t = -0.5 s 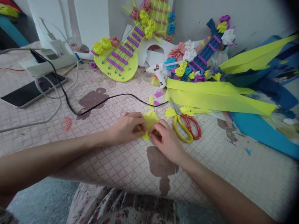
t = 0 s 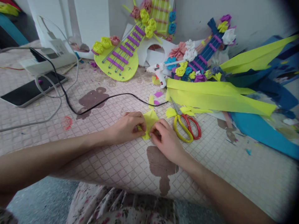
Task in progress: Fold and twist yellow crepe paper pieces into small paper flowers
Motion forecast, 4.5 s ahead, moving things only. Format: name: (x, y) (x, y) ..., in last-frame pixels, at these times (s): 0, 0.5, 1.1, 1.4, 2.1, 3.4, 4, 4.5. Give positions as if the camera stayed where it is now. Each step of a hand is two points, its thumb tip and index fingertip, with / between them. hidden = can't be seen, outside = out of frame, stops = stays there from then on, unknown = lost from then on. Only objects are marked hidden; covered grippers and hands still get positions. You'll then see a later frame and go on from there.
left hand: (142, 131)/(144, 132) (142, 132)/(144, 132) (142, 131)/(143, 132) (142, 131)/(144, 132) (145, 134)/(144, 132) (142, 130)/(142, 131) (143, 132)/(142, 132) (141, 141)/(143, 132)
right hand: (154, 134)/(153, 135) (154, 134)/(154, 135) (154, 134)/(153, 135) (154, 134)/(153, 134) (151, 136)/(151, 134) (152, 134)/(151, 132) (150, 136)/(151, 135) (148, 137)/(150, 135)

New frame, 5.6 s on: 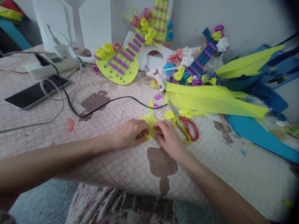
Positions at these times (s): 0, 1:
left hand: (145, 138)/(147, 136) (147, 120)/(146, 119)
right hand: (157, 134)/(155, 131) (161, 127)/(162, 121)

